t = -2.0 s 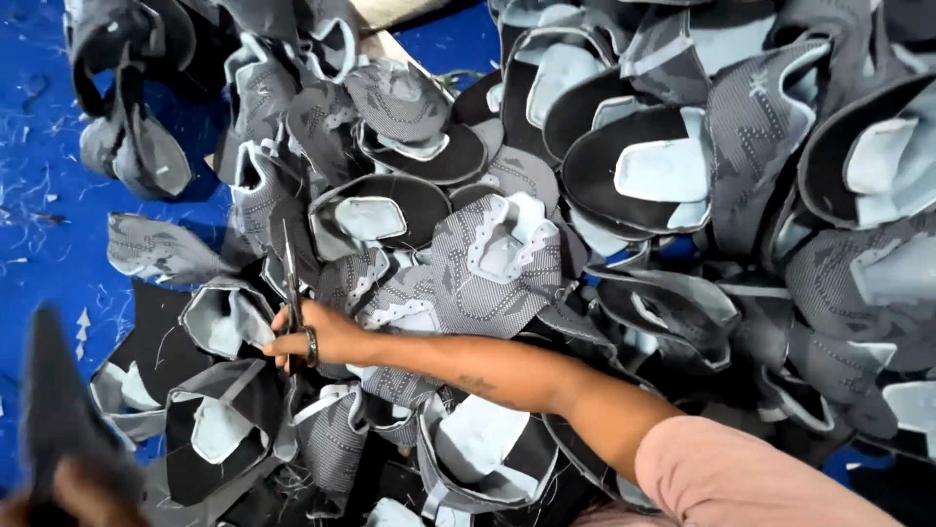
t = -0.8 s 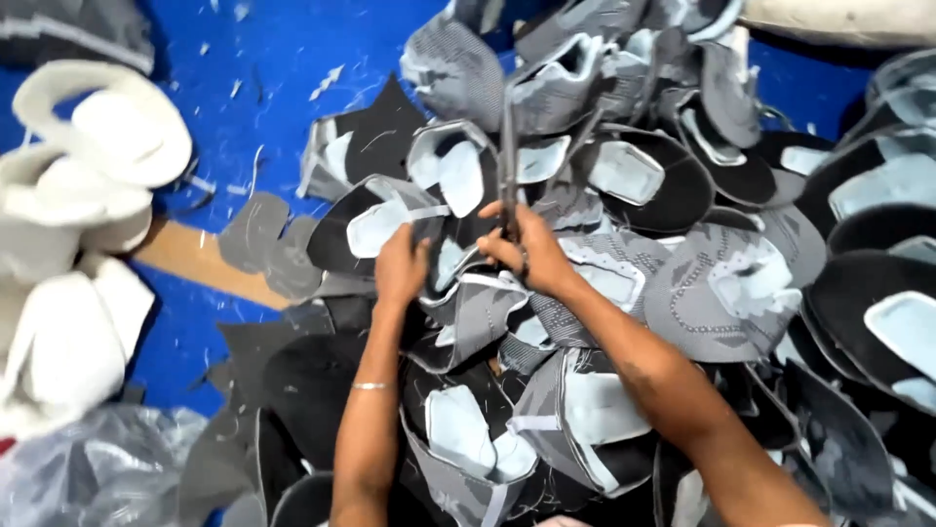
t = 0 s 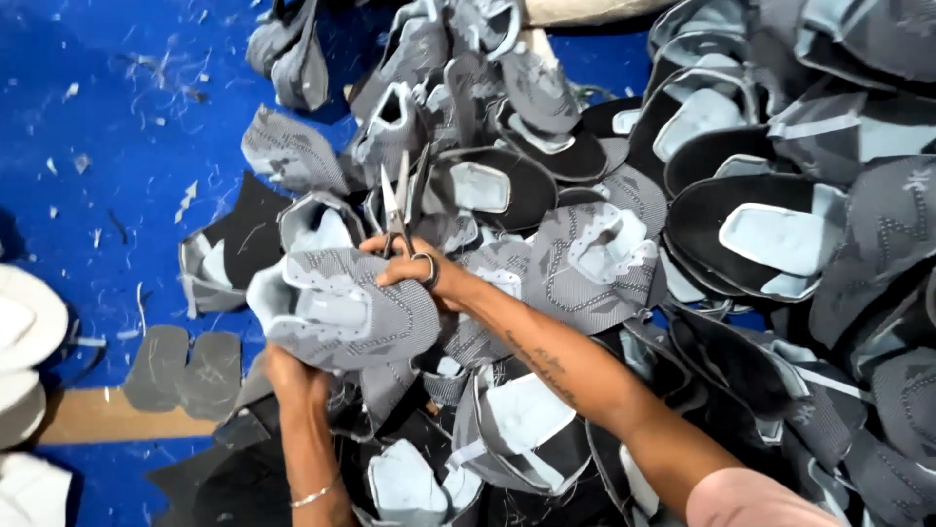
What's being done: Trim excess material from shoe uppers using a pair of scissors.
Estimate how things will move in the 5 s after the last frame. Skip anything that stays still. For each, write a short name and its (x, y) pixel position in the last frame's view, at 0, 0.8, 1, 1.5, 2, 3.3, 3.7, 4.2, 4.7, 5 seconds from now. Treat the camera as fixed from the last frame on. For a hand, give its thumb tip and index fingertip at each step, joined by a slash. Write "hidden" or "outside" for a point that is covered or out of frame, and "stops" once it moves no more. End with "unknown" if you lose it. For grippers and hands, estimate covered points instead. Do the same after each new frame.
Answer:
metal scissors with dark handles: (396, 224) (393, 234) (400, 228) (406, 219) (395, 245) (390, 244) (399, 214) (395, 228) (349, 299) (345, 301)
grey knit shoe upper with pale blue tongue: (345, 307) (337, 268) (336, 276) (360, 269) (373, 285) (373, 283) (363, 258) (303, 271) (241, 293) (233, 296)
left hand: (283, 326)/(293, 308) (321, 331)/(308, 303) (324, 327)/(312, 298) (328, 314)/(282, 309) (352, 308)/(342, 311) (395, 316)/(396, 317) (305, 310)/(313, 316) (316, 326)/(300, 298) (274, 332)/(256, 316) (268, 334)/(251, 319)
right hand: (387, 275)/(361, 250) (381, 297)/(374, 272) (383, 288)/(369, 258) (388, 278)/(385, 257) (383, 306)/(379, 288) (365, 284)/(368, 274) (375, 264)/(360, 234) (375, 277)/(380, 244) (370, 315)/(365, 285) (366, 318)/(360, 286)

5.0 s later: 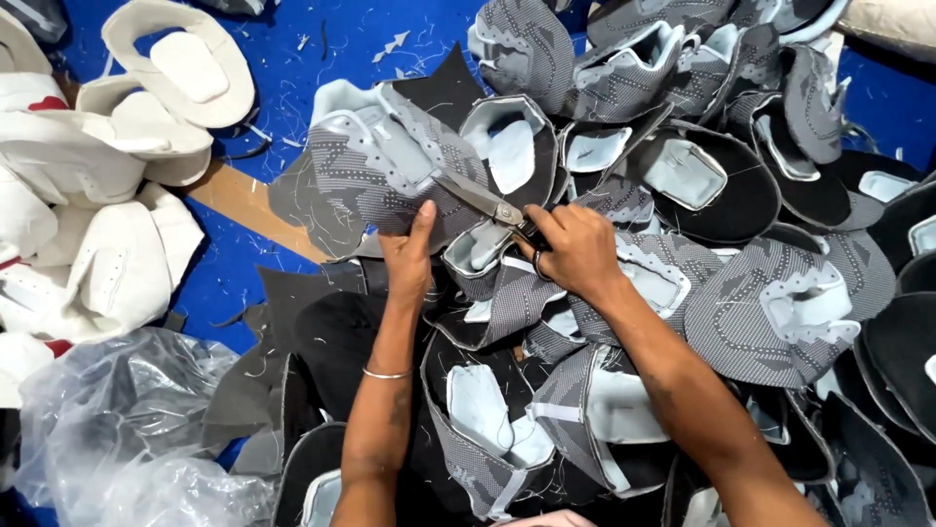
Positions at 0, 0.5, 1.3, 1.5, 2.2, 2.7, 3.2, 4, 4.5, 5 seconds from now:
metal scissors with dark handles: (507, 215) (508, 216) (506, 214) (504, 217) (505, 222) (501, 224) (505, 221) (618, 159) (616, 148) (601, 151)
grey knit shoe upper with pale blue tongue: (392, 158) (409, 156) (410, 164) (409, 160) (402, 176) (398, 167) (402, 171) (465, 168) (510, 182) (506, 196)
left hand: (429, 208)/(420, 186) (440, 211)/(439, 194) (437, 212)/(441, 197) (431, 210)/(436, 194) (388, 197)/(394, 181) (429, 206)/(431, 200) (445, 215)/(449, 210) (476, 236)/(478, 229) (487, 238)/(490, 202) (472, 241)/(479, 207)
right hand: (516, 241)/(530, 208) (530, 235)/(537, 224) (525, 239)/(532, 210) (523, 244)/(528, 209) (523, 245)/(529, 221) (523, 241)/(524, 215) (519, 245)/(528, 213) (574, 199)/(586, 181) (578, 211)/(568, 163) (572, 208)/(573, 188)

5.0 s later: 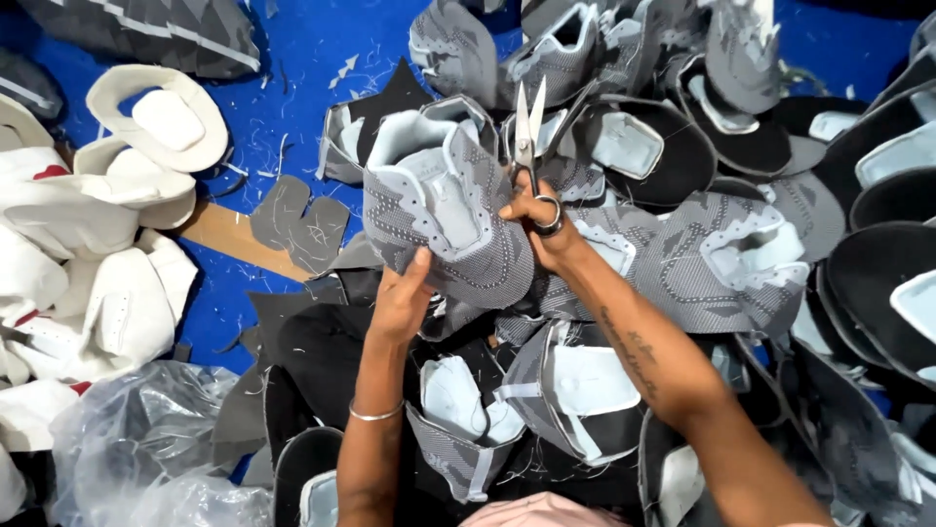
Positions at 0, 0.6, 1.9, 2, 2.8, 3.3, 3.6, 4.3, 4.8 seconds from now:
metal scissors with dark handles: (525, 152) (539, 169) (635, 211) (628, 203) (574, 287) (588, 288) (586, 297) (574, 304) (569, 298)
grey knit shoe upper with pale blue tongue: (446, 208) (481, 236) (509, 206) (530, 199) (533, 213) (554, 218) stops
left hand: (421, 254)/(425, 222) (402, 280)/(341, 246) (486, 225)/(476, 201) (494, 236)/(491, 216) (495, 238)/(505, 229) (493, 232)/(486, 210) (516, 248)/(520, 225) (518, 234)/(516, 232) (518, 232)/(514, 236)
right hand: (508, 209)/(508, 190) (527, 228)/(491, 194) (595, 250)/(588, 209) (572, 258)/(572, 209) (569, 324)/(557, 311) (578, 316)/(601, 296) (581, 333)/(589, 333) (607, 320)/(578, 351) (599, 322)/(571, 347)

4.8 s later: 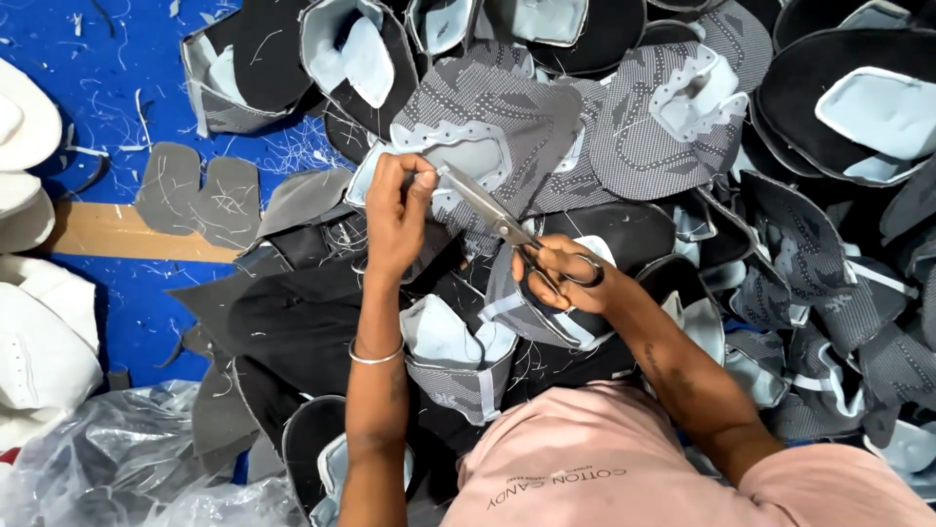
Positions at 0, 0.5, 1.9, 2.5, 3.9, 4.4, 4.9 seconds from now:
metal scissors with dark handles: (507, 228) (512, 233) (532, 240) (581, 120) (555, 201) (558, 205) (548, 199)
grey knit shoe upper with pale blue tongue: (475, 146) (471, 139) (473, 162) (493, 188) (448, 200) stops
left hand: (429, 170)/(426, 174) (408, 166)/(412, 169) (389, 171)/(393, 173) (334, 176)/(330, 164) (406, 205)/(407, 167) stops
right hand: (546, 248)/(521, 279) (547, 258)/(529, 280) (551, 299)/(542, 289) (535, 195)/(539, 150) (564, 229)/(581, 188) (573, 225)/(578, 179) (570, 217)/(569, 173)

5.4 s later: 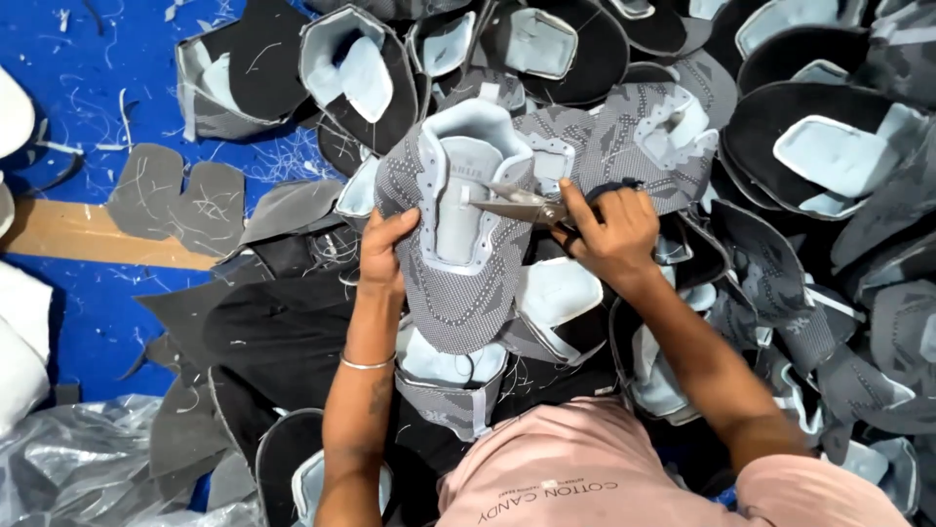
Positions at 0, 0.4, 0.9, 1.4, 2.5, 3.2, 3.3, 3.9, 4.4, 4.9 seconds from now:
metal scissors with dark handles: (548, 212) (564, 211) (561, 196) (560, 196) (543, 217) (541, 216) (539, 218) (536, 205) (558, 206) (560, 206)
grey knit shoe upper with pale blue tongue: (456, 220) (463, 226) (457, 210) (454, 212) (448, 200) (448, 197) (448, 199) (449, 198) (455, 197) (436, 183)
left hand: (411, 212)/(416, 176) (410, 211)/(421, 181) (411, 210)/(418, 176) (409, 210)/(415, 177) (409, 204)/(412, 170) (411, 204)/(413, 170) (411, 204)/(412, 170) (411, 201)/(416, 171) (415, 200)/(419, 172) (402, 192)/(403, 166)
right hand: (556, 221)/(562, 182) (582, 211)/(578, 171) (587, 207)/(582, 165) (594, 198)/(582, 160) (558, 238)/(567, 201) (552, 242)/(562, 200) (549, 239)/(560, 200) (556, 223)/(564, 185) (555, 225)/(567, 205) (562, 222)/(572, 206)

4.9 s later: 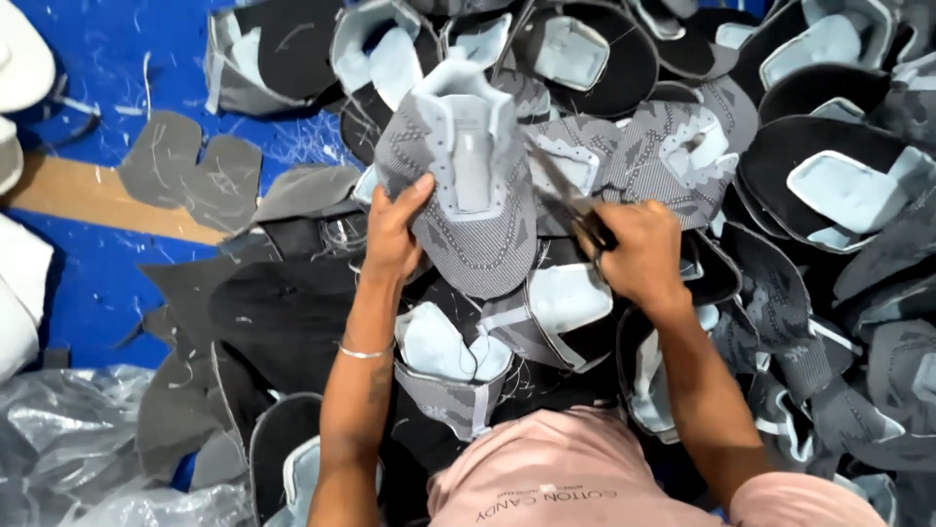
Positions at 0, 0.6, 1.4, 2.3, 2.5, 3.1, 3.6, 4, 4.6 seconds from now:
metal scissors with dark handles: (579, 212) (523, 212) (526, 208) (658, 85) (639, 93) (589, 114) (573, 144) (496, 165) (492, 167)
grey knit shoe upper with pale blue tongue: (461, 179) (422, 131) (416, 124) (572, 171) (530, 174) (497, 188) (383, 175) (422, 179) (422, 189)
left hand: (426, 185)/(429, 160) (389, 178)/(396, 148) (380, 175)/(389, 143) (482, 208)/(462, 169) (468, 200)/(458, 163) (491, 203)/(467, 160) (392, 164)/(372, 143) (371, 160)/(379, 187) (368, 156)/(382, 166)
right hand: (579, 228)/(591, 213) (524, 239)/(547, 207) (529, 236)/(548, 225) (615, 189)/(566, 147) (621, 159)/(569, 150) (569, 171)/(547, 126) (544, 157)/(570, 112) (517, 177)/(511, 146) (517, 168)/(510, 138)

